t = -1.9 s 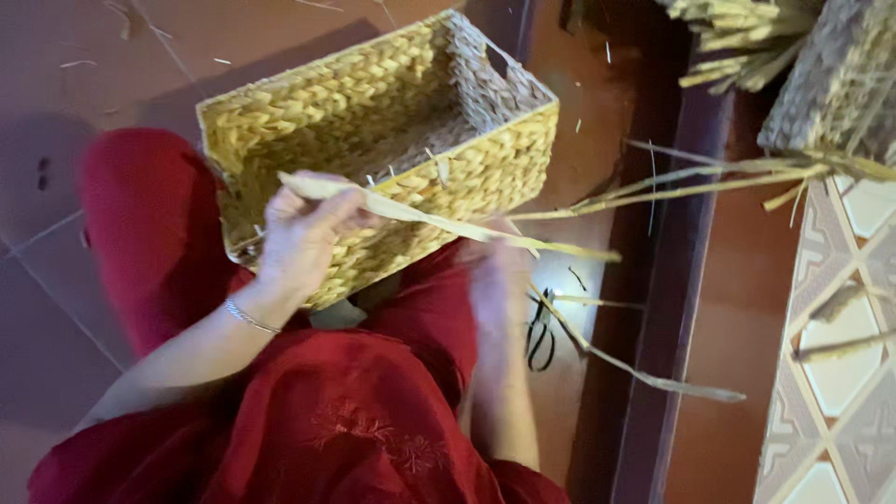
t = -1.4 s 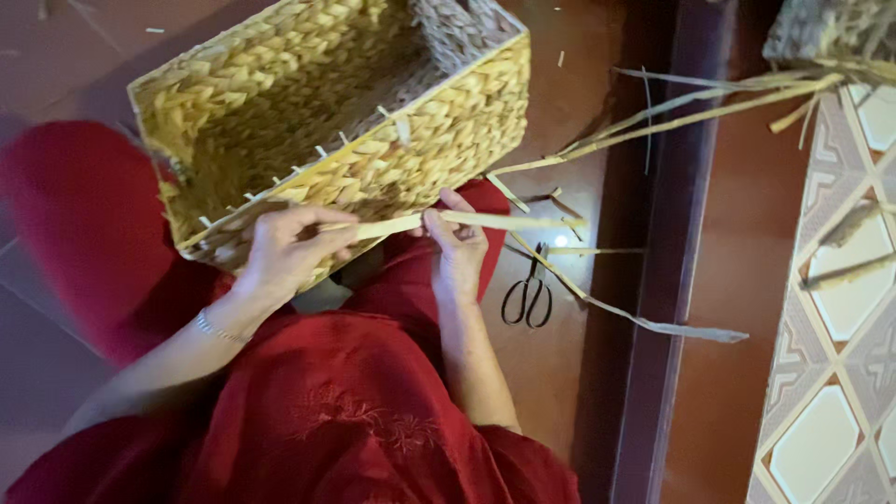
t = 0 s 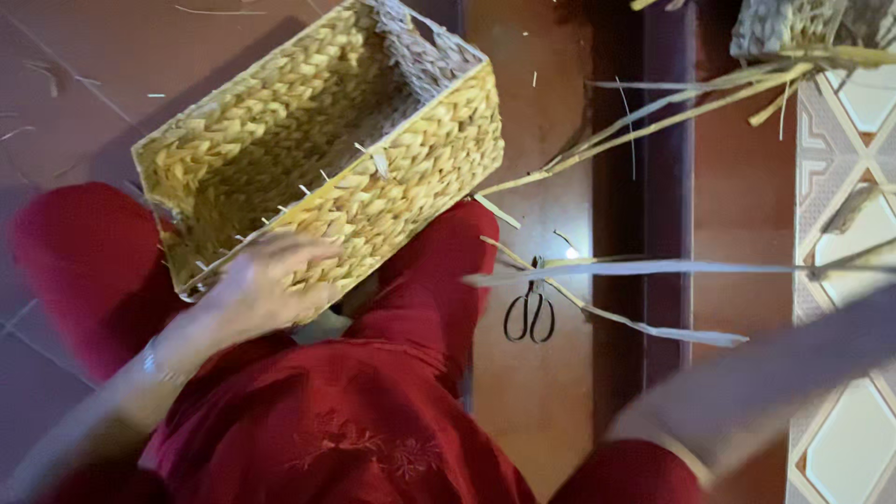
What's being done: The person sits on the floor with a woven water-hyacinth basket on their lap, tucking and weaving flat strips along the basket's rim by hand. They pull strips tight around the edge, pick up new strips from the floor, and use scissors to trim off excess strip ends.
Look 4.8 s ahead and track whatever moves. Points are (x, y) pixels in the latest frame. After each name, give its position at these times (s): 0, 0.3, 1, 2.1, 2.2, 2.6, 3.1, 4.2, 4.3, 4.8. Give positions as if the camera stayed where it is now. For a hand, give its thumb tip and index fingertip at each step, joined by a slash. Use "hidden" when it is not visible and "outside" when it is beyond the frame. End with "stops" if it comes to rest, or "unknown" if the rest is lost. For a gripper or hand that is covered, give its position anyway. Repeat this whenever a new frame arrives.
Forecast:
wide flat water-hyacinth strip: hidden hidden (523, 253) (516, 250) (516, 249) (513, 248) (511, 250) (506, 243) (505, 243) (493, 233)
left hand: (332, 291)/(335, 246) (377, 199)/(376, 150) (370, 153)/(364, 142) (377, 167)/(382, 155) (375, 159)/(382, 149) (385, 153)/(388, 157) (380, 158)/(389, 157) (382, 161)/(396, 157) (384, 161)/(397, 156) (357, 153)/(362, 155)

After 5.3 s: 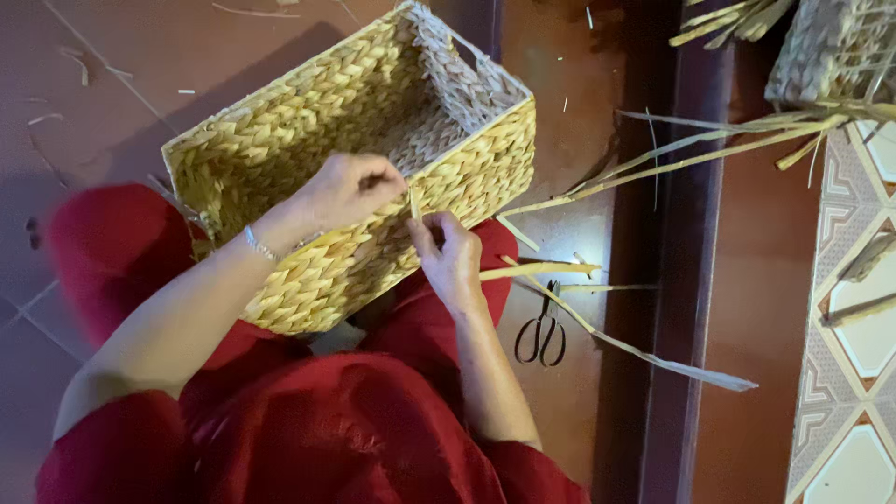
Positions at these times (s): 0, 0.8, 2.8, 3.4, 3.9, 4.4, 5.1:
wide flat water-hyacinth strip: (497, 273) (487, 297) (254, 88) (202, 85) (334, 77) (336, 77) (343, 77)
right hand: (411, 221)/(424, 223) (408, 258)/(428, 275) (410, 184)/(402, 183) (400, 206)/(401, 187) (398, 201)/(398, 175) (402, 202)/(403, 164) (403, 198)/(414, 198)

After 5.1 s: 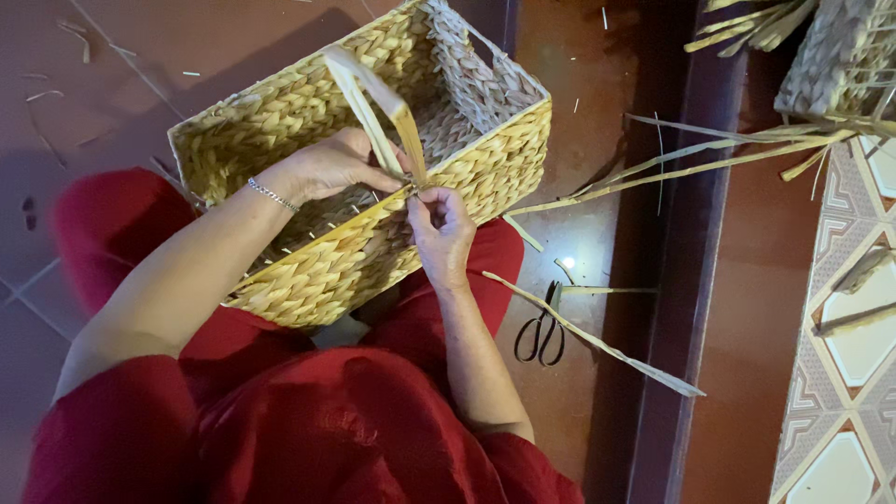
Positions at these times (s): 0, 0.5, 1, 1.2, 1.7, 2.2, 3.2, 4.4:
wide flat water-hyacinth strip: (356, 67) (377, 46) (354, 66) (370, 58) (385, 83) (400, 127) (423, 258) (415, 252)
left hand: (404, 190)/(415, 169) (414, 175)/(425, 161) (413, 185)/(427, 175) (417, 163)/(424, 168) (419, 175)/(425, 164) (413, 183)/(419, 170) (399, 194)/(408, 177) (402, 180)/(391, 182)
right hand: (410, 193)/(421, 193) (408, 194)/(417, 184) (401, 200)/(415, 198) (404, 195)/(414, 197) (421, 218)/(424, 226) (482, 329)/(477, 328) (484, 404)/(494, 420) (409, 263)/(424, 277)

